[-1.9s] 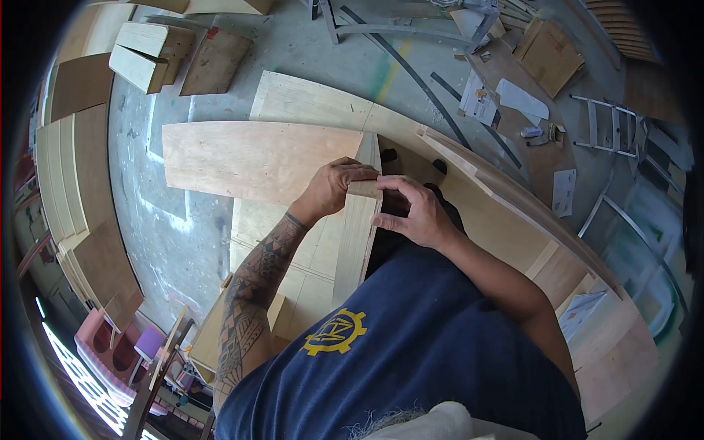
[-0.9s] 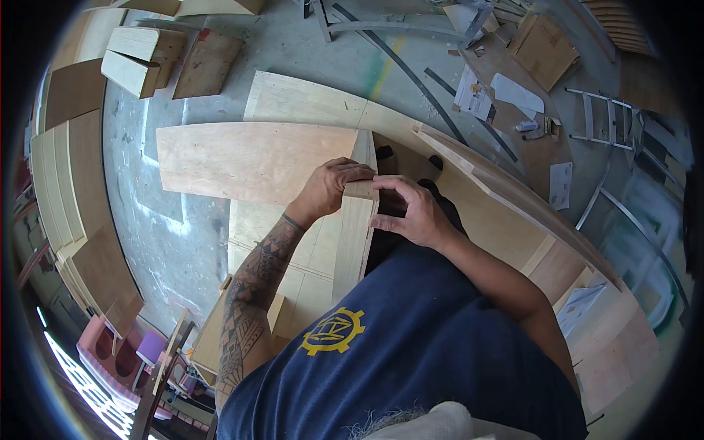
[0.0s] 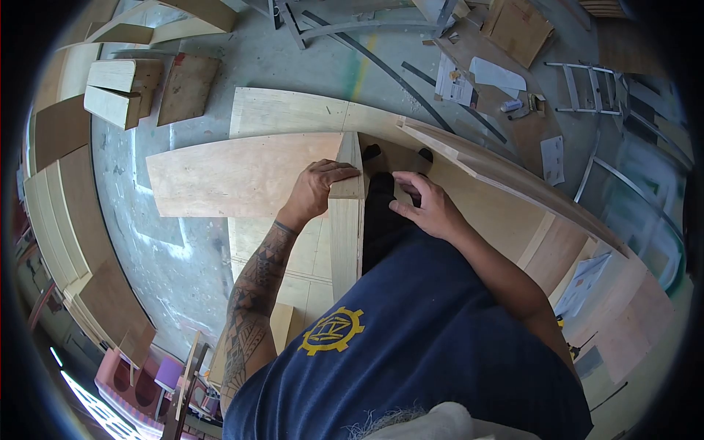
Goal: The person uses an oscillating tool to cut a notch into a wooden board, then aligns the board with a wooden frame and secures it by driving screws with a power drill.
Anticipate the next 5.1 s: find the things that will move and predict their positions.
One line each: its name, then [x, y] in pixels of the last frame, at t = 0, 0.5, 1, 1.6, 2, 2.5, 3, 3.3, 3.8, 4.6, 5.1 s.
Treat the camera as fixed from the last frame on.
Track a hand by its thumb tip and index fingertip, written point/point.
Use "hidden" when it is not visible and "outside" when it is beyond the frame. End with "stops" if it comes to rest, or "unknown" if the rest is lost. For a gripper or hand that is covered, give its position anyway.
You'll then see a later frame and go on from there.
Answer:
left hand: [349, 188]/[357, 170] [353, 194]/[359, 170] [335, 174]/[339, 159] [290, 159]/[274, 134] [565, 180]/[571, 127] [603, 282]/[609, 268] [548, 322]/[552, 320] [542, 323]/[545, 319] stops
right hand: [393, 202]/[397, 172] [399, 203]/[404, 176] [427, 215]/[432, 188] [557, 307]/[556, 319] [545, 341]/[543, 354] [540, 372]/[542, 371] [539, 341]/[542, 338] stops

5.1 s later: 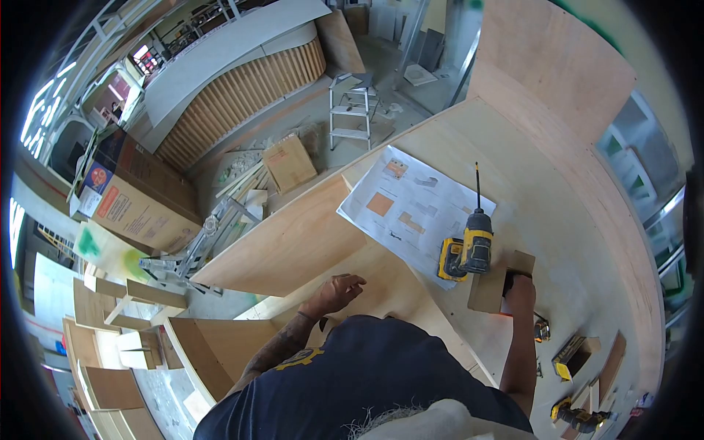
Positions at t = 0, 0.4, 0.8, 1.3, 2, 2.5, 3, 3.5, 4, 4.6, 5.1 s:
yellow and black cordless impact driver: [471, 246] [471, 246] [471, 246] [471, 246] [471, 247] [477, 250] [265, 271] [192, 278] [192, 287] [194, 298] [207, 294]
black screw: hidden [538, 271] [470, 277] [358, 279] hidden hidden hidden [155, 298] [154, 317] [154, 313] [164, 312]
left hand: [359, 287]/[363, 280] [385, 282]/[391, 273] [439, 310]/[453, 296] [355, 278]/[354, 270] [329, 284]/[334, 282] [307, 284]/[313, 281] [184, 271]/[189, 268] [152, 298]/[156, 296] [150, 320]/[152, 316] [149, 316]/[152, 312] [160, 316]/[162, 313]
right hand: [514, 284]/[515, 282] [535, 276]/[538, 275] [442, 312]/[443, 305] [408, 238]/[409, 228] [460, 265]/[483, 260] [461, 242]/[465, 243] [256, 280]/[256, 263] [190, 290]/[196, 288] [194, 298]/[192, 296] [194, 309]/[196, 307] [207, 305]/[210, 305]

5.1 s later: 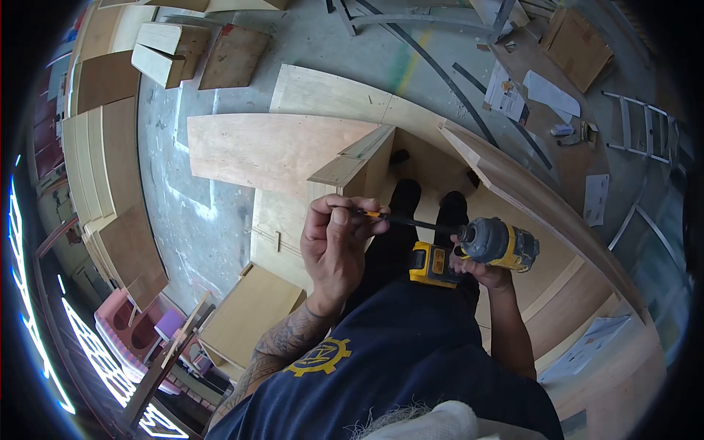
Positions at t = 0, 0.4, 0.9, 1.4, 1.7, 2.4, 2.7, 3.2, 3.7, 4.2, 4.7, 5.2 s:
yellow and black cordless impact driver: [486, 249] [489, 244] [481, 231] [476, 225] [475, 223] [473, 222] [473, 221] [473, 221] [471, 219] [469, 217] [467, 218] [464, 216]
black screw: [355, 210] [368, 178] [374, 177] [371, 176] [368, 177] [366, 175] stops
left hand: [333, 211]/[343, 200] [377, 226]/[382, 210] [338, 178]/[339, 144] [348, 176]/[354, 154] stops
right hand: [467, 264]/[455, 233] [473, 257]/[465, 227] [471, 240]/[462, 218] [467, 236]/[458, 211] [465, 235]/[457, 213] [463, 234]/[453, 214] [464, 232]/[454, 213] [463, 231]/[453, 213] [458, 228]/[451, 218] [455, 225]/[451, 219] [452, 226]/[448, 219] [447, 225]/[444, 216]

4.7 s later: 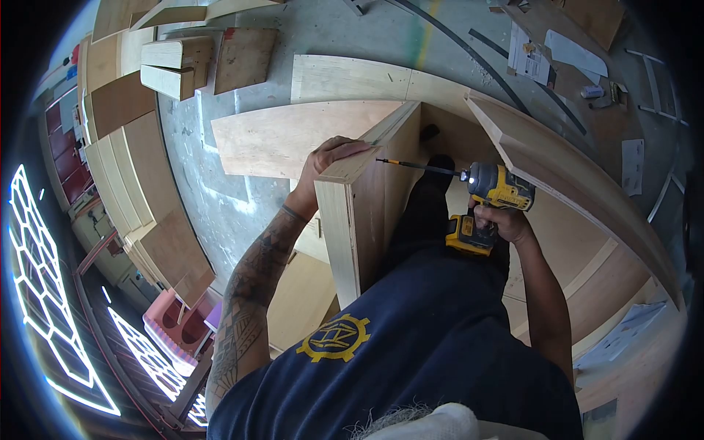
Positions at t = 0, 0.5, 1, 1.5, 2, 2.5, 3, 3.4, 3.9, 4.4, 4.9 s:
yellow and black cordless impact driver: [496, 196] [492, 194] [490, 193] [500, 208] [503, 269] [547, 395] [562, 367] [554, 330] [533, 381] [471, 405] [326, 375]
black screw: hidden hidden hidden hidden hidden [604, 340] [604, 340] [604, 340] [604, 340] [593, 297] [522, 166]
left hand: [363, 167]/[368, 142] [363, 169]/[369, 143] [363, 169]/[369, 142] [346, 157]/[342, 124] [414, 295]/[419, 238] [552, 415]/[583, 364] [556, 373]/[572, 344] [542, 338]/[553, 319] [523, 388]/[548, 371] [479, 413]/[488, 395] [344, 378]/[334, 366]
right hand: [478, 207]/[474, 199] [473, 207]/[470, 197] [472, 206]/[468, 195] [482, 222]/[477, 204] [484, 304]/[496, 271] [588, 407]/[602, 402] [512, 389]/[510, 392] [563, 394]/[564, 392] [570, 371]/[574, 368] [603, 393]/[609, 391] [511, 326]/[497, 313]

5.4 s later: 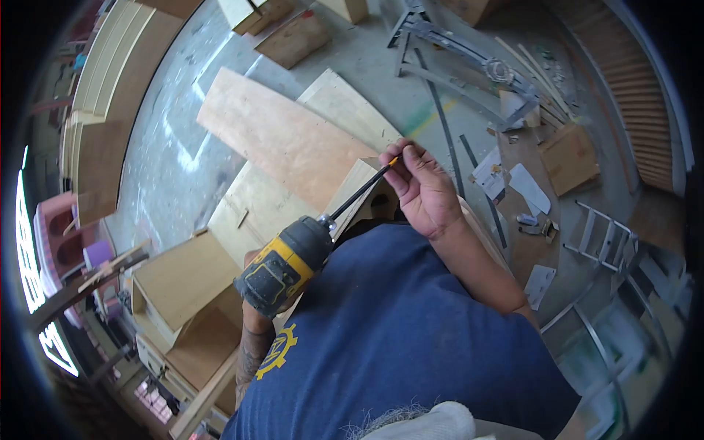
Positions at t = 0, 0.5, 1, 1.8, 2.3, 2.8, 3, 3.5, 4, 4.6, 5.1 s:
yellow and black cordless impact driver: [283, 267] [290, 280] [292, 257] [292, 235] [307, 226] [312, 214] [315, 215] [296, 251] [296, 372] [328, 407] [309, 394]
black screw: [401, 154] [353, 195] [352, 191] [357, 181] [360, 180] [360, 180] [362, 178] [365, 173] hidden hidden hidden
left hand: [312, 273]/[300, 257] [310, 284]/[299, 268] [306, 270]/[296, 241] [300, 256]/[296, 233] [312, 249]/[306, 230] [328, 229]/[322, 216] [336, 233]/[328, 213] [324, 262]/[305, 252] [306, 364]/[296, 363] [322, 403]/[328, 398] [303, 390]/[309, 388]
right hand: [413, 146]/[403, 141] [361, 177]/[348, 181] [362, 170]/[349, 174] [365, 136]/[355, 152] [359, 139]/[359, 169] [358, 142]/[361, 168] [358, 144]/[361, 167] [355, 147]/[357, 167] [193, 433]/[171, 411] outside outside

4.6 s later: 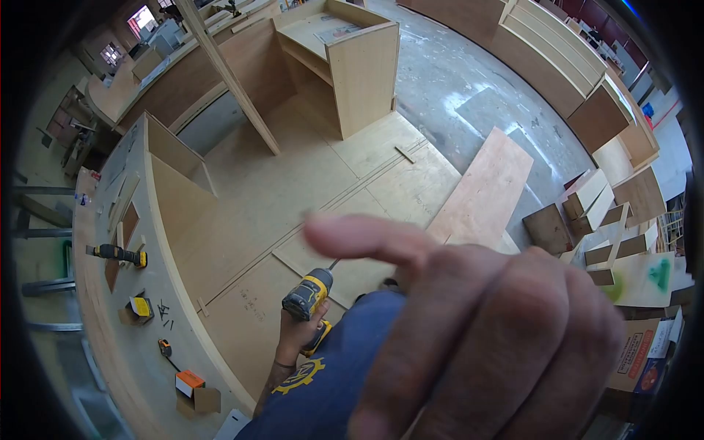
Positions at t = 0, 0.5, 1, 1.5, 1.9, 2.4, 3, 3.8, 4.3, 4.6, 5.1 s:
yellow and black cordless impact driver: [308, 300] [301, 256] [298, 179] [331, 160] [376, 152] hidden hidden hidden [355, 201] [371, 179] [391, 141]
thin reddish-brown board: [121, 239] [121, 239] [121, 239] [121, 239] [121, 239] [121, 239] [121, 239] [111, 247] [88, 190] [83, 191] [239, 363]
left hand: [328, 297]/[322, 299] [313, 251]/[306, 256] [303, 187]/[296, 190] [333, 172]/[328, 168] [372, 175]/[371, 170] [387, 200]/[392, 196] [322, 230]/[333, 228] [317, 223]/[329, 219] [339, 200]/[349, 194] [359, 178]/[364, 173] [381, 143]/[381, 138]
right hand: outside/[452, 415] [602, 198]/[541, 75] [446, 41]/[373, 11] [409, 116]/[368, 101] [415, 176]/[418, 185] [321, 234]/[319, 251] [132, 228]/[125, 215] [119, 221]/[117, 211] [118, 191]/[109, 185] [93, 185]/[89, 177] [212, 257]/[199, 299]

